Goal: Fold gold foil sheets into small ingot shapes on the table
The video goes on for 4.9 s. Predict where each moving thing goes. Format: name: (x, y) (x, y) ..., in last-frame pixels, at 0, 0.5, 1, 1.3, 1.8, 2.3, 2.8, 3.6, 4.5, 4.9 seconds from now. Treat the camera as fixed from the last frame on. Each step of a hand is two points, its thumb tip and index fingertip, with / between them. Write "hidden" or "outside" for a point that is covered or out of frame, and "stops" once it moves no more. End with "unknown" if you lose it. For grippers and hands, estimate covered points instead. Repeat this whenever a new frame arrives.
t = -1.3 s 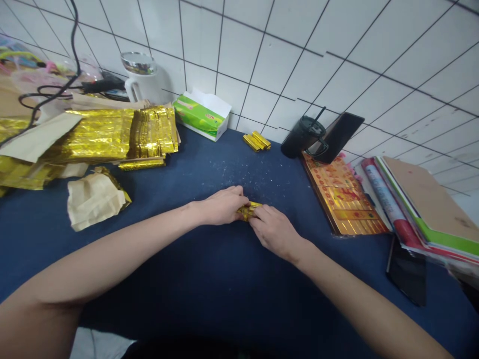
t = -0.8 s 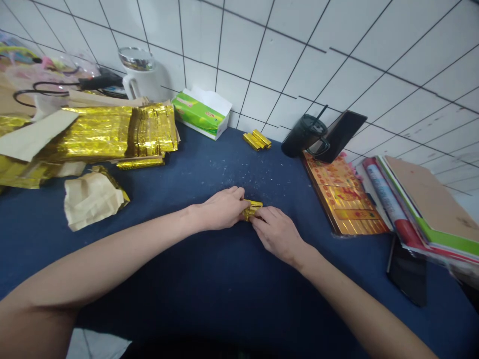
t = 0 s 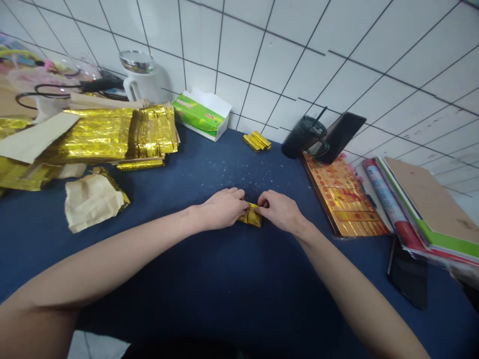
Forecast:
small folded gold foil piece: (251, 214) (244, 204) (246, 210) (246, 211) (247, 213) (246, 214) (248, 216) (246, 219) stops
left hand: (244, 211)/(243, 212) (249, 232)/(244, 220) (236, 221)/(245, 222) (232, 217)/(238, 220) (238, 211)/(242, 212) (241, 216)/(240, 212) (240, 226)/(240, 228) (237, 222)/(240, 222) (236, 208)/(238, 210) (236, 209)/(236, 212)
right hand: (259, 208)/(260, 208) (261, 217)/(253, 218) (257, 224)/(252, 218) (258, 228)/(247, 225) (261, 219)/(252, 219) (258, 214)/(251, 212) (257, 230)/(249, 230) stops

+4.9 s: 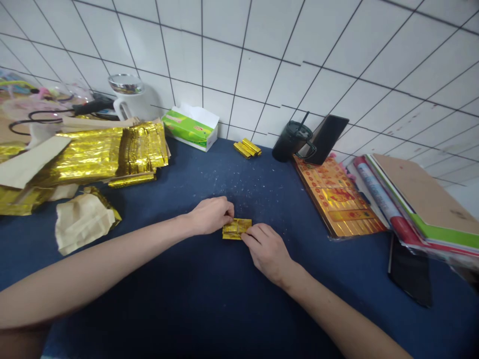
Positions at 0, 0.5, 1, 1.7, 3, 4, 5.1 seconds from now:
small folded gold foil piece: (237, 229) (237, 229) (238, 230) (239, 227) (237, 228) (237, 230) (256, 257)
left hand: (229, 217)/(230, 221) (229, 216)/(232, 218) (228, 222)/(233, 224) (235, 233)/(234, 239) (228, 228)/(228, 227) (230, 224)/(233, 225) (257, 247)/(261, 261)
right hand: (249, 240)/(241, 241) (249, 240)/(241, 240) (249, 240)/(241, 240) (249, 234)/(242, 236) (247, 222)/(244, 226) (249, 222)/(245, 226) (275, 240)/(273, 244)

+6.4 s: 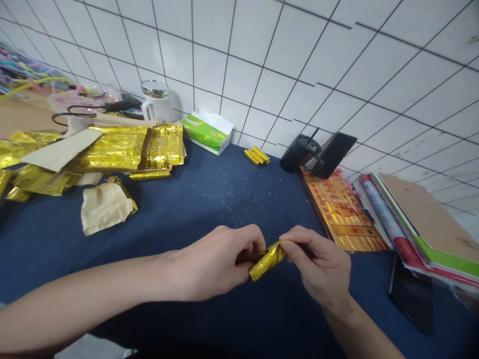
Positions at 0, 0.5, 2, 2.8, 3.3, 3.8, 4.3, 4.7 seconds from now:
small folded gold foil piece: (267, 260) (276, 257) (265, 250) (255, 222) (252, 225) stops
left hand: (251, 265)/(260, 262) (265, 250)/(264, 249) (263, 265)/(257, 266) (245, 220)/(246, 220) (240, 223)/(244, 221) (234, 228)/(246, 222) (241, 259)/(253, 228) (240, 256)/(252, 227)
right hand: (284, 243)/(281, 245) (298, 248)/(297, 246) (279, 241)/(274, 240) (267, 231)/(259, 232) (265, 235)/(258, 234) (264, 243)/(256, 232) (259, 256)/(258, 231) (242, 265)/(250, 225)

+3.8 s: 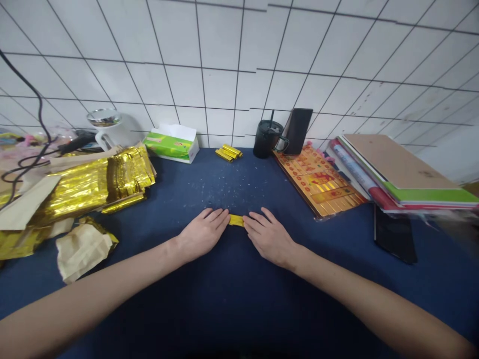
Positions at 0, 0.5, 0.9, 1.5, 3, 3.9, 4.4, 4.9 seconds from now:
left hand: (219, 229)/(230, 219) (232, 256)/(237, 223) (231, 253)/(236, 222) (244, 256)/(236, 216) (244, 256)/(238, 218) (233, 266)/(237, 222) (233, 274)/(237, 232) (235, 261)/(235, 236)
right hand: (250, 234)/(241, 226) (248, 248)/(243, 225) (231, 261)/(234, 221) (238, 259)/(239, 223) (221, 294)/(228, 240) (239, 240)/(231, 217) (234, 233)/(227, 213) (234, 238)/(233, 216)

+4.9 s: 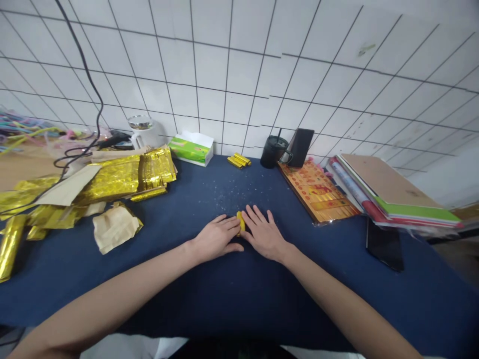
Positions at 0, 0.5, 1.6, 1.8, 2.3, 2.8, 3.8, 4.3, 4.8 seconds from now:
left hand: (242, 250)/(242, 231) (239, 236)/(238, 233) (243, 230)/(238, 228) (239, 225)/(241, 229) (238, 220)/(237, 227) (238, 210)/(235, 217) (243, 253)/(246, 229) (242, 253)/(245, 224) (241, 252)/(246, 223)
right hand: (242, 231)/(241, 214) (251, 219)/(247, 218) (254, 229)/(246, 224) (256, 228)/(246, 228) (252, 220)/(249, 227) (247, 218)/(246, 220) (250, 227)/(249, 234) (254, 227)/(253, 236) (254, 230)/(251, 223)

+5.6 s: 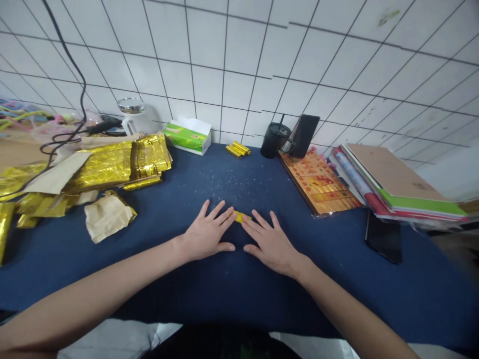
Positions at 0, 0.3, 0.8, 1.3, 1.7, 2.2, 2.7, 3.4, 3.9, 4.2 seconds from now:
left hand: (236, 248)/(240, 216) (231, 255)/(233, 220) (232, 253)/(233, 219) (225, 244)/(233, 215) (235, 256)/(241, 216) (233, 247)/(237, 211) (233, 265)/(234, 222) unknown

